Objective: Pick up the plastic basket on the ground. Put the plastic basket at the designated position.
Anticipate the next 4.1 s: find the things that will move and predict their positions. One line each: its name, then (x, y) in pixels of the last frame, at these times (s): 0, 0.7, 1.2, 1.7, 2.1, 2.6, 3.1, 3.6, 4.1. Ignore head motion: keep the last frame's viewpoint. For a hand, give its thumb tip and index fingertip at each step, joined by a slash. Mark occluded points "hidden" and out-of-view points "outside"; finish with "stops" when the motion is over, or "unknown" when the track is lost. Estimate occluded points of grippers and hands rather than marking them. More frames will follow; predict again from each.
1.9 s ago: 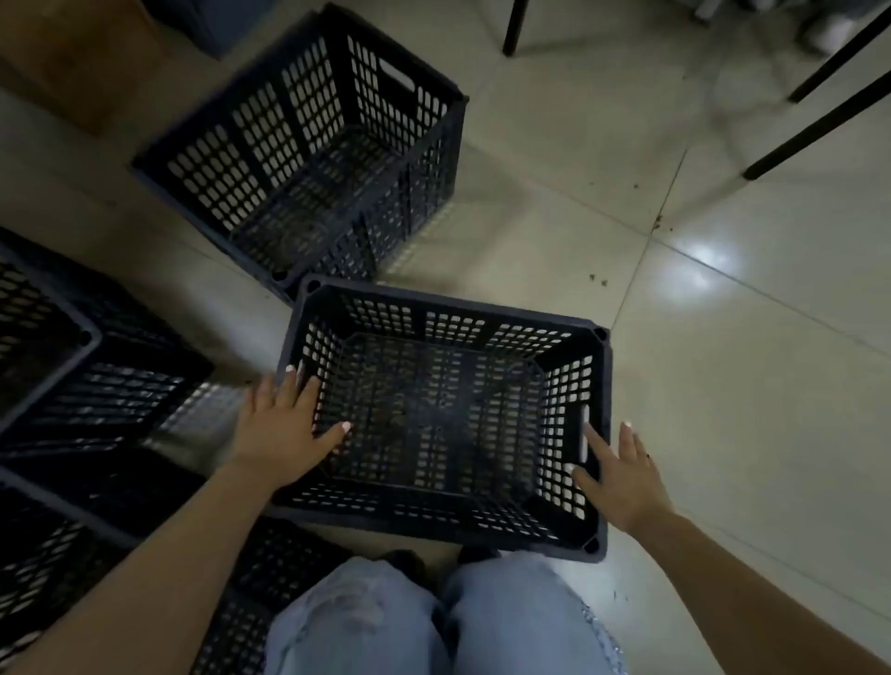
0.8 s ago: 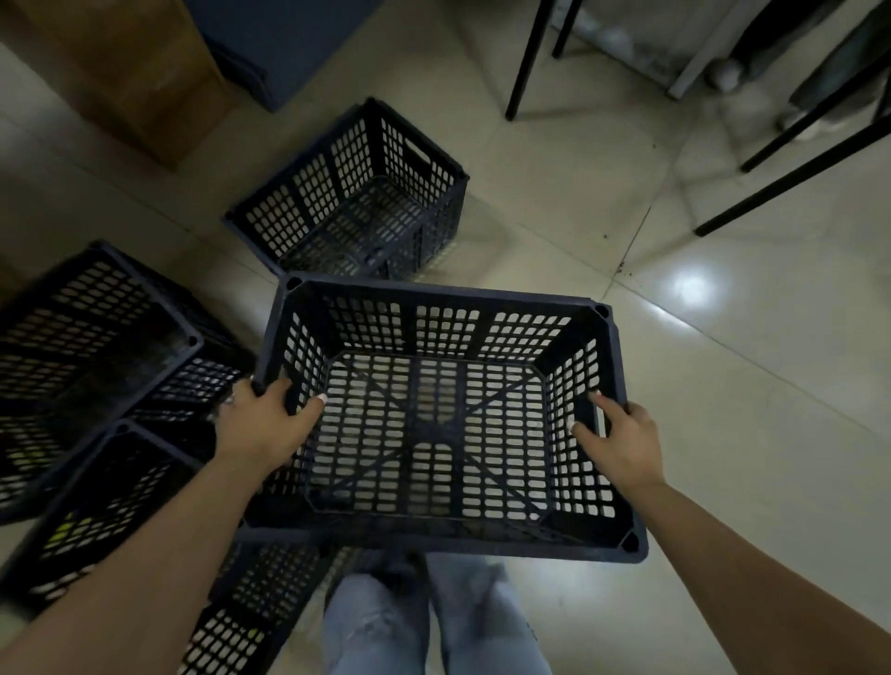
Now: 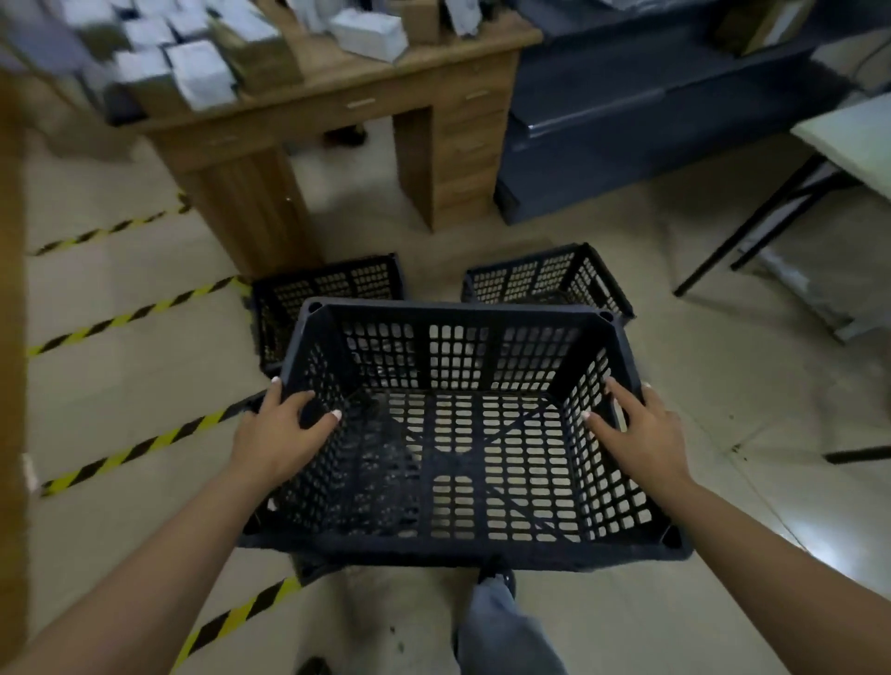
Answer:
black plastic basket: (459, 438) (178, 559) (80, 559) (91, 554) (168, 540) (186, 528) (180, 515) stops
left hand: (340, 410)/(312, 393) outside outside outside (16, 587)/(4, 578) (51, 572)/(40, 563) (62, 565)/(53, 546) (125, 524)/(130, 488) (251, 472)/(253, 440)
right hand: (587, 412)/(609, 380) (208, 479)/(244, 442) (79, 480)/(123, 443) (78, 487)/(137, 467) (177, 484)/(204, 471) (199, 488)/(219, 475) (192, 508)/(217, 477) (256, 538)/(289, 510) (337, 539)/(368, 518)

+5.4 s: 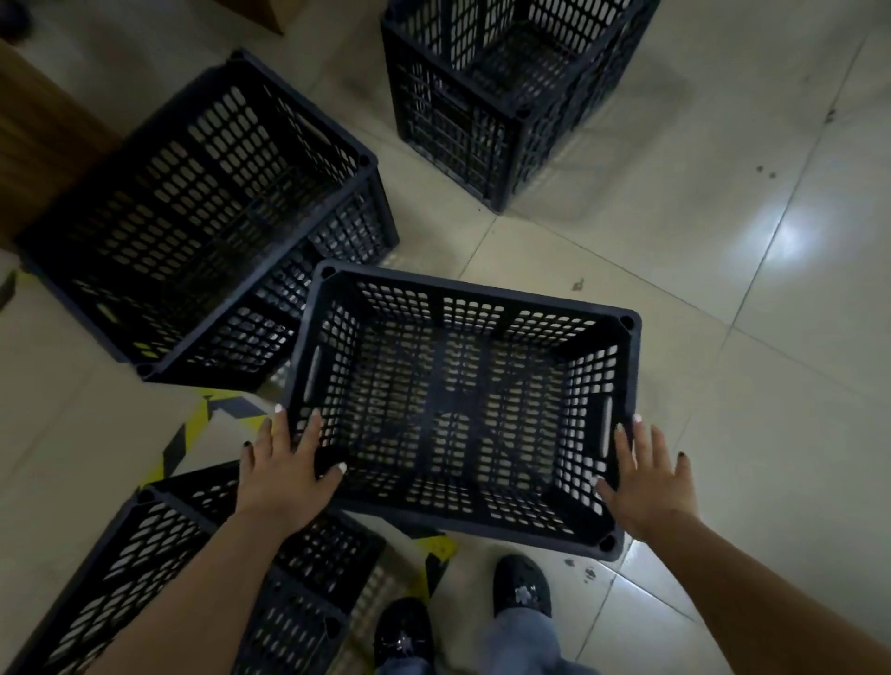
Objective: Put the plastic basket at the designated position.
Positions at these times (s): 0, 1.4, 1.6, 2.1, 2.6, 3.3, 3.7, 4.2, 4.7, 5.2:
black plastic basket: (459, 406) (490, 444) (489, 436) (317, 442) outside outside outside outside outside outside
left hand: (346, 458)/(312, 403) (308, 424)/(279, 387) (250, 443)/(228, 395) outside outside outside outside outside outside outside
right hand: (594, 473)/(621, 422) (700, 452)/(720, 411) (794, 443)/(800, 388) (641, 354)/(648, 256) outside/(24, 600) outside outside outside outside outside

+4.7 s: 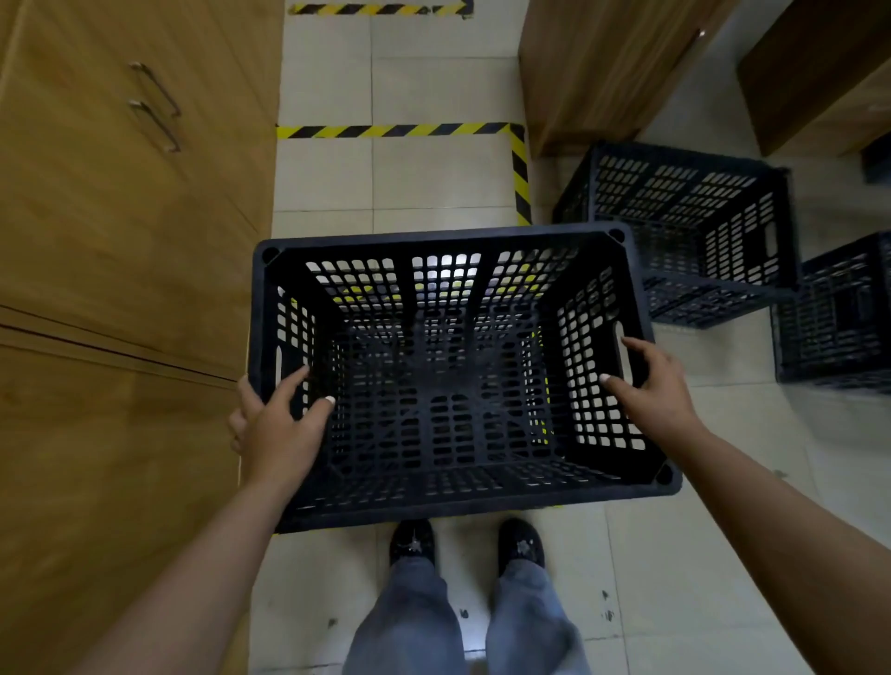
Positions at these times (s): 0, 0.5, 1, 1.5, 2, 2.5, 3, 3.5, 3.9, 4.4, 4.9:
left hand: (327, 397)/(310, 367) (316, 392)/(298, 361) (296, 404)/(273, 360) (290, 385)/(266, 351) (292, 393)/(268, 356) (298, 398)/(277, 361) (305, 420)/(279, 377) (350, 487)/(293, 434) (364, 515)/(331, 492) (359, 517)/(330, 504) (365, 525)/(332, 505)
right hand: (604, 376)/(620, 338) (597, 381)/(616, 345) (596, 374)/(609, 342) (588, 359)/(601, 335) (591, 348)/(608, 333) (589, 366)/(610, 336) (584, 388)/(606, 343) (578, 476)/(591, 425) (611, 487)/(606, 466) (611, 497)/(606, 476) (613, 503)/(608, 483)

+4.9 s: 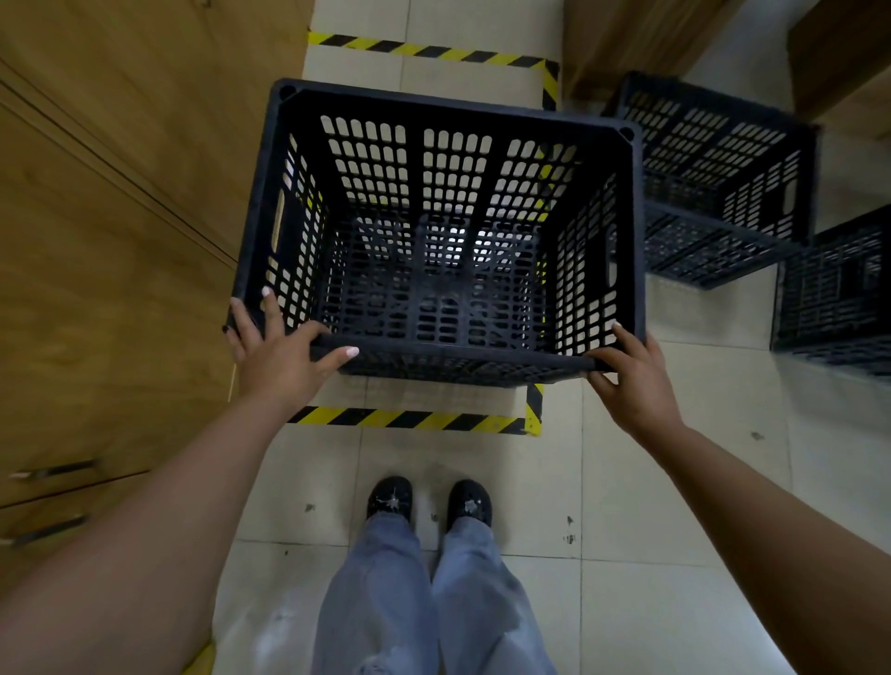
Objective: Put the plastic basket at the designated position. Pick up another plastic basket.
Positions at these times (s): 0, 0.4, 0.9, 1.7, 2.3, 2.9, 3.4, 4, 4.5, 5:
left hand: (354, 344)/(325, 336) (354, 342)/(297, 290) (365, 333)/(293, 276) (363, 333)/(294, 275) (364, 336)/(303, 283) (375, 318)/(307, 261) (741, 236)/(690, 155) outside/(869, 72) (781, 103)/(751, 64) (699, 130)/(672, 103)
right hand: (589, 370)/(588, 355) (555, 368)/(584, 323) (557, 335)/(577, 299) (552, 350)/(565, 330) (553, 347)/(568, 328) (567, 329)/(590, 296) (869, 282)/(862, 239) outside outside (833, 163)/(839, 149)

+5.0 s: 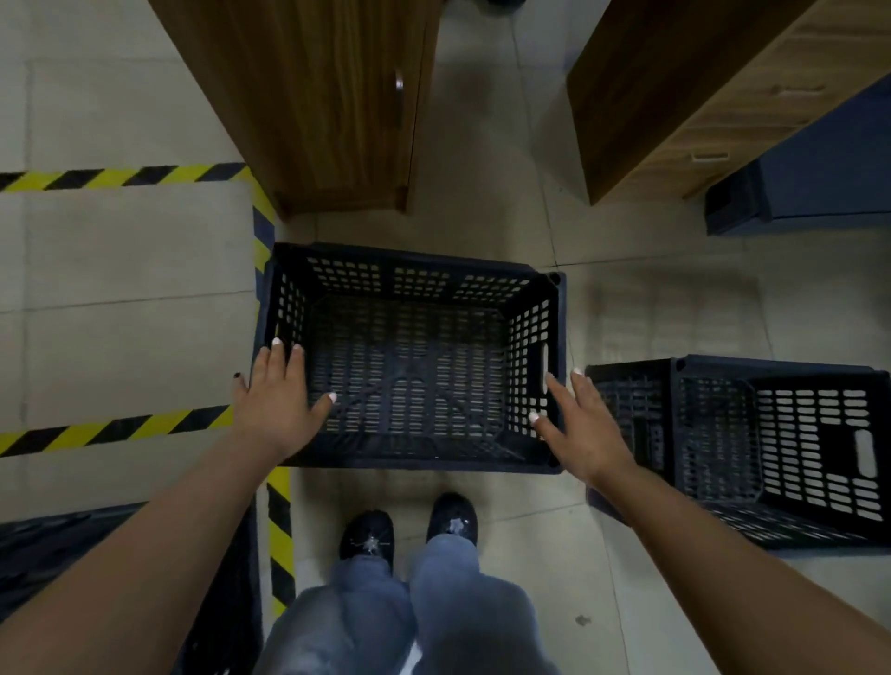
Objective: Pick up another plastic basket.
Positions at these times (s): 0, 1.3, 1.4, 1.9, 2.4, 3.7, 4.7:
black plastic basket: (411, 359) (483, 429) (519, 450) outside hidden hidden hidden
left hand: (332, 388)/(292, 339) (263, 408)/(214, 332) (249, 416)/(196, 315) unknown
right hand: (534, 412)/(551, 369) (743, 426)/(763, 386) (872, 457)/outside outside unknown

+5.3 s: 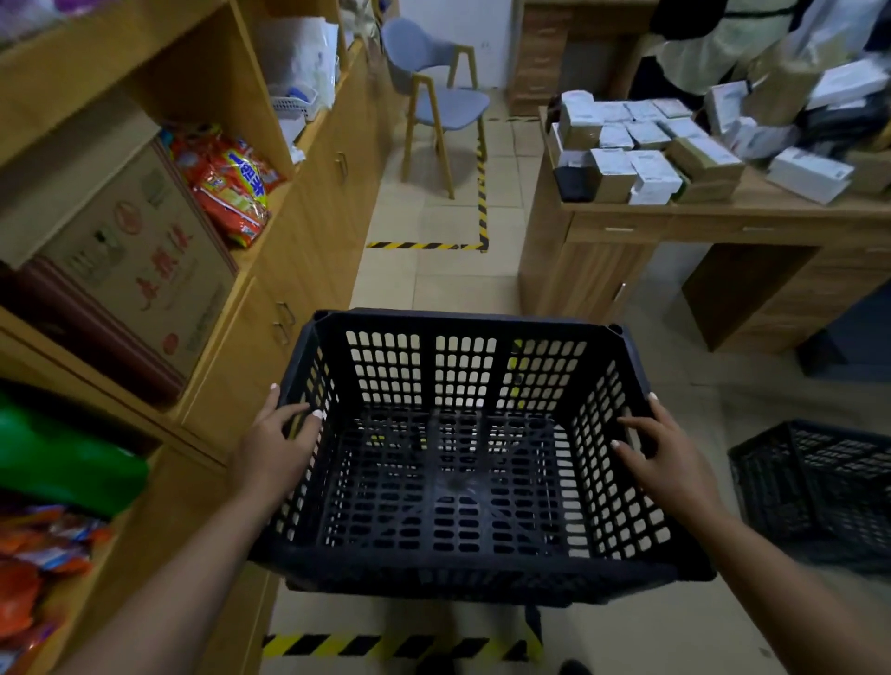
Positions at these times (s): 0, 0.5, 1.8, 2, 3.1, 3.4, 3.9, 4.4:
black plastic basket: (466, 457) (449, 458) (445, 474) (448, 473) (427, 469) stops
left hand: (318, 411)/(311, 406) (307, 432)/(303, 423) (295, 509)/(259, 453) (274, 517)/(256, 454) (294, 523)/(266, 467) (292, 512)/(263, 458) (293, 528)/(258, 470) (291, 515)/(261, 457)
right hand: (613, 442)/(618, 419) (585, 463)/(590, 442) (578, 507)/(593, 449) (591, 510)/(593, 450) (566, 517)/(584, 468) (566, 521)/(588, 480) (567, 531)/(589, 489) (549, 520)/(587, 470)

